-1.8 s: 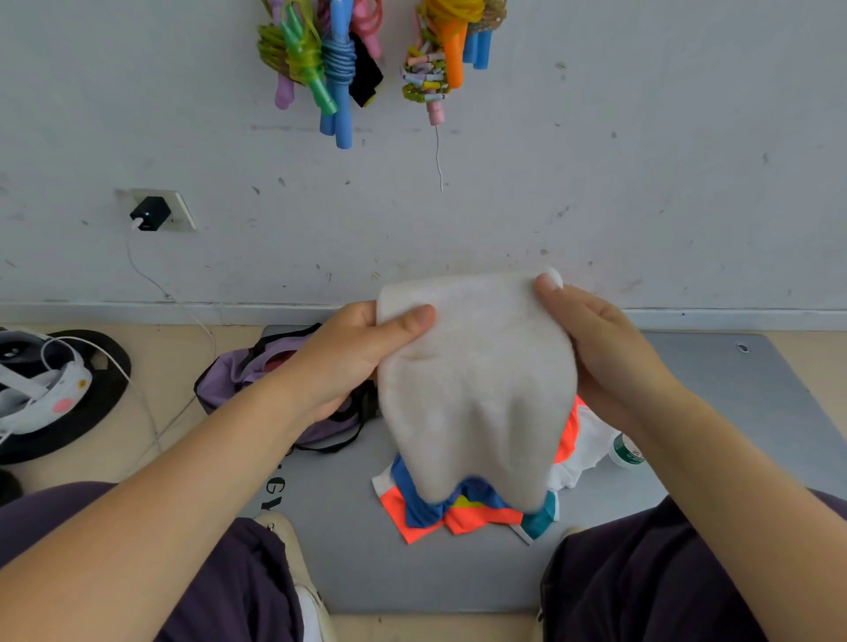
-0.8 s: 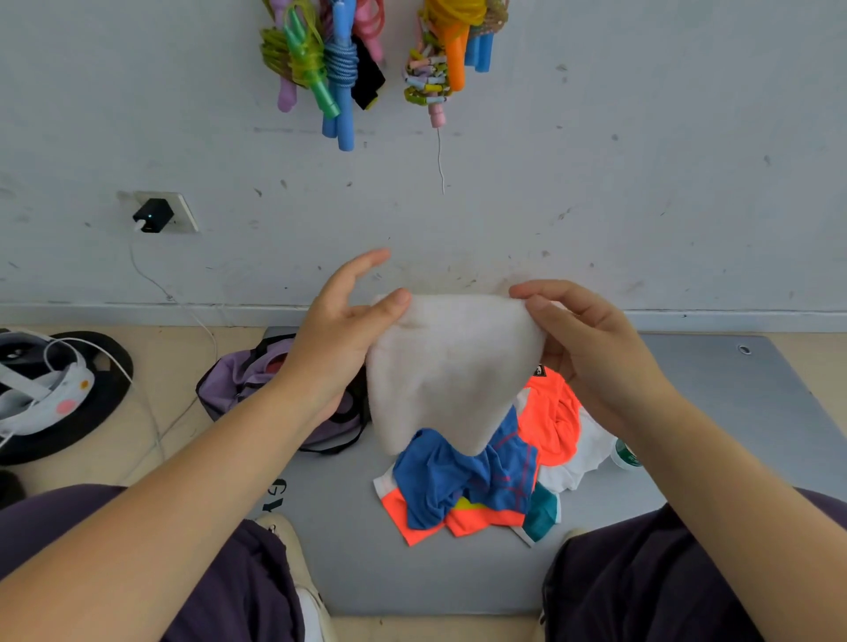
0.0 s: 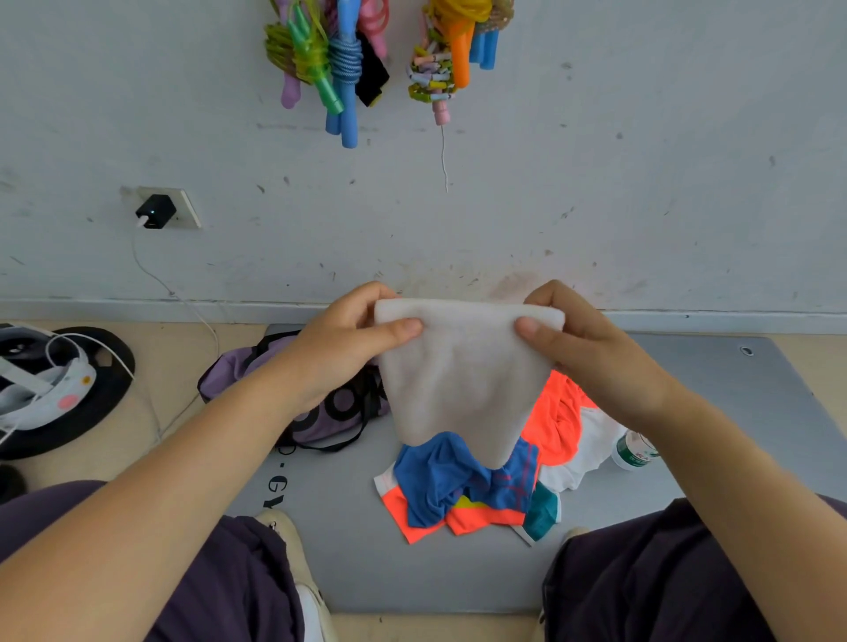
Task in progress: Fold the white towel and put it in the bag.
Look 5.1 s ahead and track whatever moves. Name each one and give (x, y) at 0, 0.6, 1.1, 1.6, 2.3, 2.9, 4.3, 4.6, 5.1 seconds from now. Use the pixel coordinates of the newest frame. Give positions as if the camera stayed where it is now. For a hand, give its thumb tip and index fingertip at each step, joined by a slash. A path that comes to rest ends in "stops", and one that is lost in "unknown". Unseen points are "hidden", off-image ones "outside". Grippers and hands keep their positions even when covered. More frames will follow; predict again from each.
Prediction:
white towel: (466, 375) (455, 356) (465, 363) (470, 373) (362, 232) (347, 306) (341, 345) (343, 349) (330, 341)
purple duffel bag: (311, 397) (311, 397) (311, 397) (311, 397) (311, 397) (311, 397) (249, 318) (253, 317) (259, 326)
left hand: (426, 325)/(411, 321) (422, 322)/(434, 304) (445, 373)/(439, 311) (420, 336)/(438, 326) (350, 226)/(349, 199) (300, 378)/(295, 368) (294, 354)/(271, 327) (294, 352)/(269, 323) (292, 350)/(268, 320)
right hand: (516, 325)/(529, 334) (497, 346)/(488, 309) (488, 379)/(493, 315) (524, 329)/(492, 346) (390, 216)/(432, 202) (342, 304)/(348, 296) (336, 345)/(349, 348) (346, 338)/(365, 338) (334, 333)/(336, 309)

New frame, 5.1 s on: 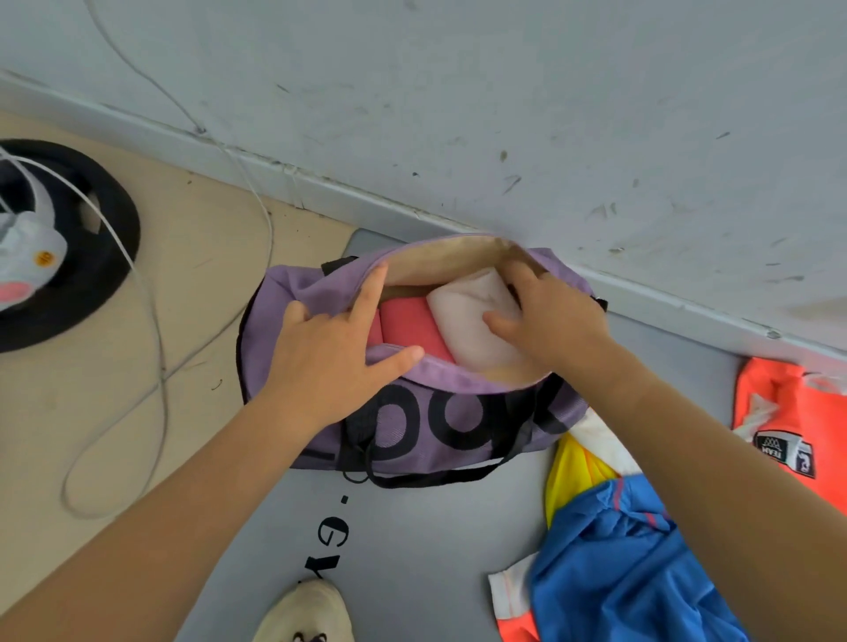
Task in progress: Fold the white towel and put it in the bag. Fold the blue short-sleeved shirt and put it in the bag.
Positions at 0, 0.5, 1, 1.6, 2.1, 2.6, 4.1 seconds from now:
white towel: (476, 322) (478, 331) (496, 344) hidden hidden hidden hidden
blue short-sleeved shirt: (622, 569) (622, 569) (622, 569) (622, 589) outside hidden outside
purple duffel bag: (413, 377) (383, 380) (411, 392) hidden hidden hidden hidden
left hand: (418, 344)/(378, 256) (391, 354)/(354, 272) (413, 363)/(370, 377) (630, 549)/(606, 548) unknown
right hand: (488, 308)/(500, 257) (461, 335)/(490, 284) (522, 384)/(545, 386) (699, 570)/(715, 563) unknown

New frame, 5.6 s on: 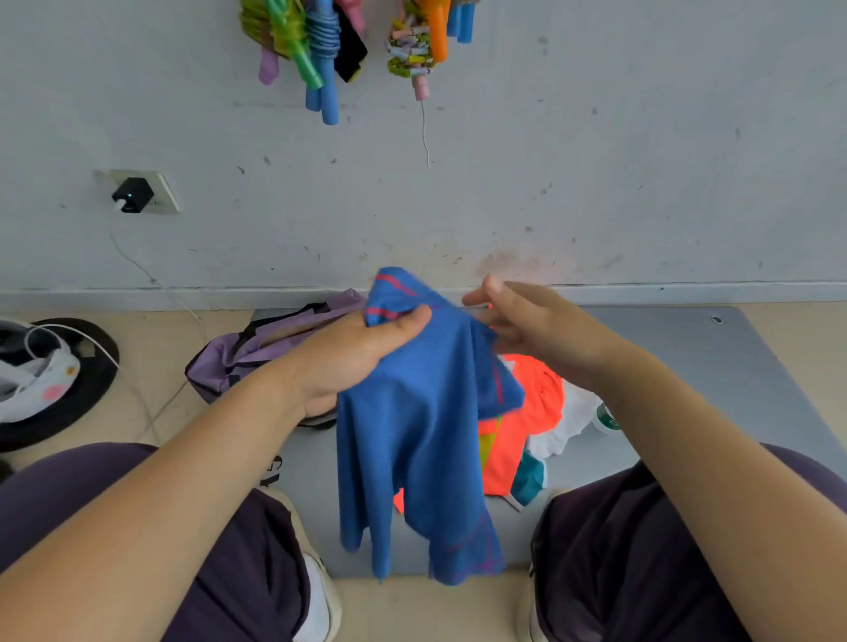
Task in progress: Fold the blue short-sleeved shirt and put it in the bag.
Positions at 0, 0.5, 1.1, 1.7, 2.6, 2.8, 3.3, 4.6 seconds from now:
blue short-sleeved shirt: (421, 417) (412, 383) (468, 381) (416, 389) (369, 428) (373, 438) (368, 410) (425, 425)
left hand: (431, 310)/(448, 330) (445, 315)/(463, 324) (467, 411)/(481, 379) (424, 324)/(432, 330) (413, 348)/(420, 356) (415, 369)/(424, 374) (395, 332)/(402, 326) (409, 310)/(413, 331)
right hand: (474, 275)/(463, 311) (450, 294)/(425, 320) (484, 284)/(458, 289) (534, 264)/(506, 269) (452, 332)/(437, 326) (453, 355)/(427, 319) (468, 369)/(467, 371) (442, 344)/(439, 353)

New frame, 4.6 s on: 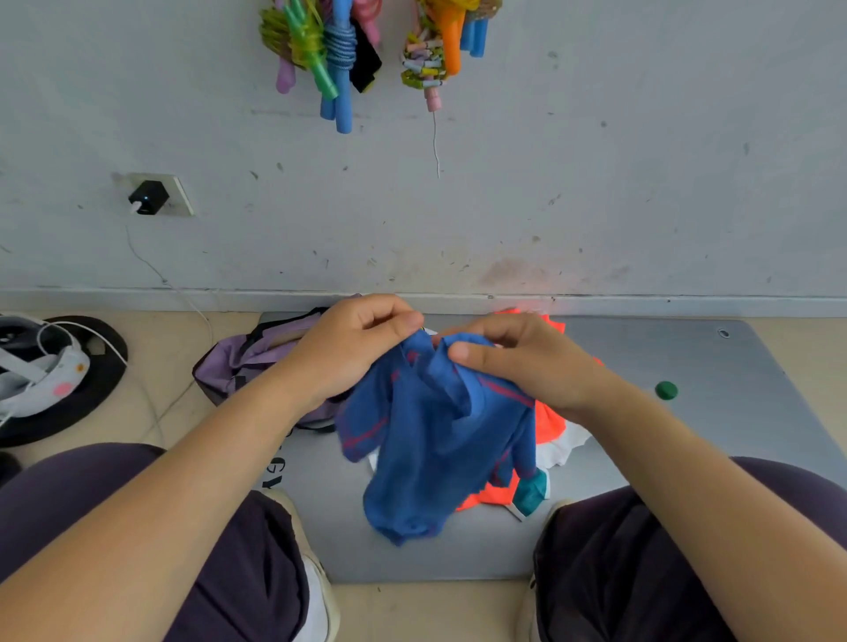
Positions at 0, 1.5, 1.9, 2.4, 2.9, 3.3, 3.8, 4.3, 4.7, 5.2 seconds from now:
blue short-sleeved shirt: (430, 430) (427, 403) (443, 367) (400, 336) (420, 410) (433, 445) (434, 464) (439, 417) (443, 405) (428, 461)
left hand: (417, 317)/(421, 337) (384, 301)/(370, 314) (311, 239)/(307, 271) (193, 73)/(187, 141) (155, 53)/(177, 119) (196, 125)/(213, 193) (264, 125)/(301, 165) (386, 303)/(349, 317) (396, 378)/(382, 389) (396, 416)/(367, 422)
right hand: (449, 351)/(446, 360) (528, 289)/(527, 311) (576, 234)/(572, 262) (654, 160)/(640, 185) (759, 156)/(707, 178) (707, 171)/(680, 192) (734, 130)/(667, 195) (522, 293)/(514, 306) (484, 384)/(490, 404) (484, 427)/(498, 422)

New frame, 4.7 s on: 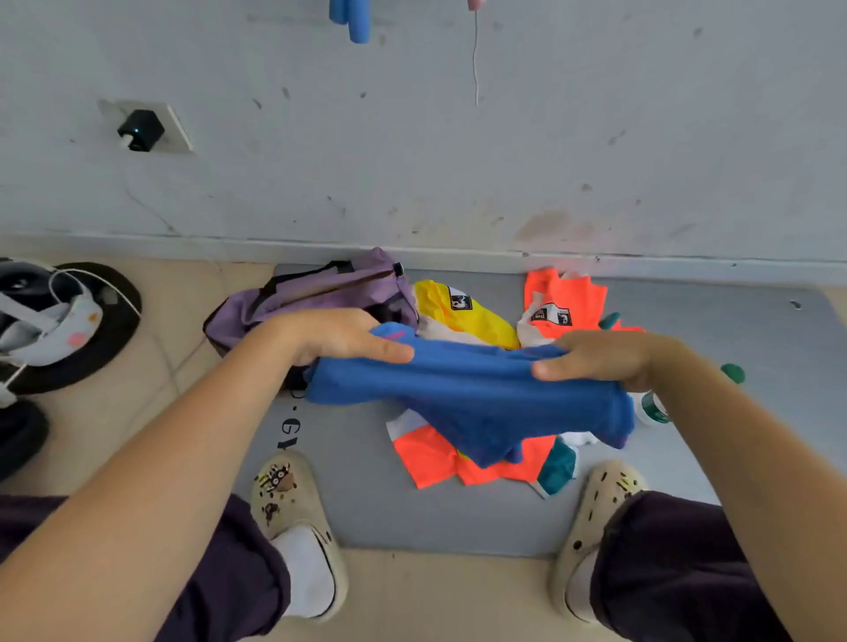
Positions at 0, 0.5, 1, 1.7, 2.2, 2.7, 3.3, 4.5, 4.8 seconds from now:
blue short-sleeved shirt: (470, 390) (448, 438) (443, 405) (454, 405) (470, 406) (468, 409) (470, 409) (472, 354) (464, 368)
left hand: (416, 358)/(400, 366) (415, 389)/(384, 393) (392, 394)/(370, 389) (400, 391)/(403, 400) (359, 379)/(369, 385) (393, 404)/(391, 400) (382, 370)/(383, 372) (254, 264)/(262, 247) (291, 266)/(293, 263)
right hand: (521, 372)/(526, 391) (512, 405)/(527, 399) (520, 381)/(537, 380) (541, 393)/(540, 390) (567, 383)/(563, 384) (562, 413)/(556, 419) (565, 406)/(560, 410) (707, 305)/(701, 291) (643, 294)/(645, 299)

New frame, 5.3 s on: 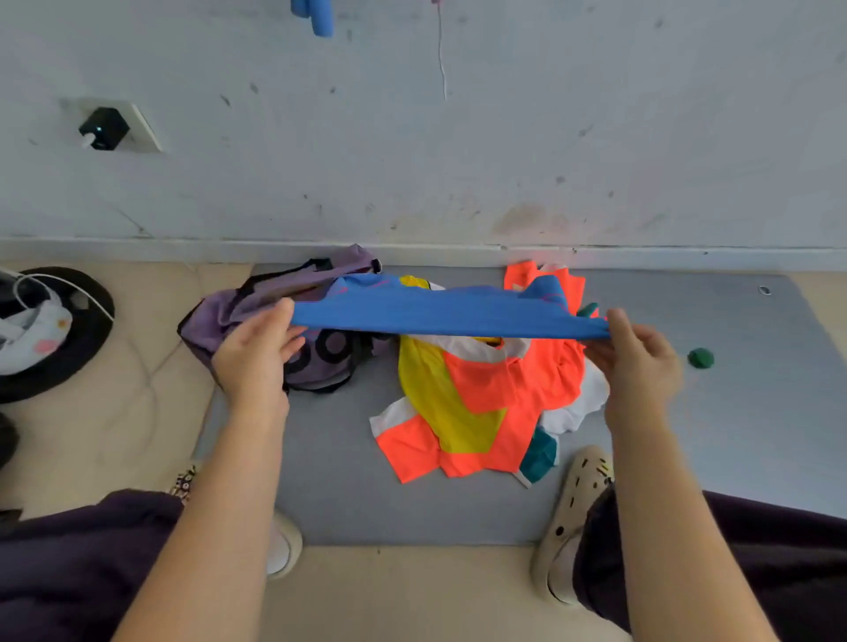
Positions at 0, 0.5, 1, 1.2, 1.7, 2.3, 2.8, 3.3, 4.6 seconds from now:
blue short-sleeved shirt: (447, 311) (433, 405) (436, 420) (429, 453) (428, 449) (427, 440) (426, 421) (429, 426) (433, 428)
left hand: (287, 307)/(284, 312) (337, 474)/(336, 470) (340, 484)/(335, 487) (331, 524)/(322, 525) (372, 413)/(371, 407) (386, 393)/(372, 384) (364, 378)/(359, 382) (362, 361)/(359, 366) (339, 496)/(334, 502)
right hand: (609, 313)/(608, 330) (519, 457)/(519, 457) (522, 471)/(534, 481) (511, 504)/(527, 513) (480, 406)/(487, 407) (466, 397)/(475, 388) (480, 375)/(487, 372) (480, 362)/(484, 361) (520, 485)/(528, 489)

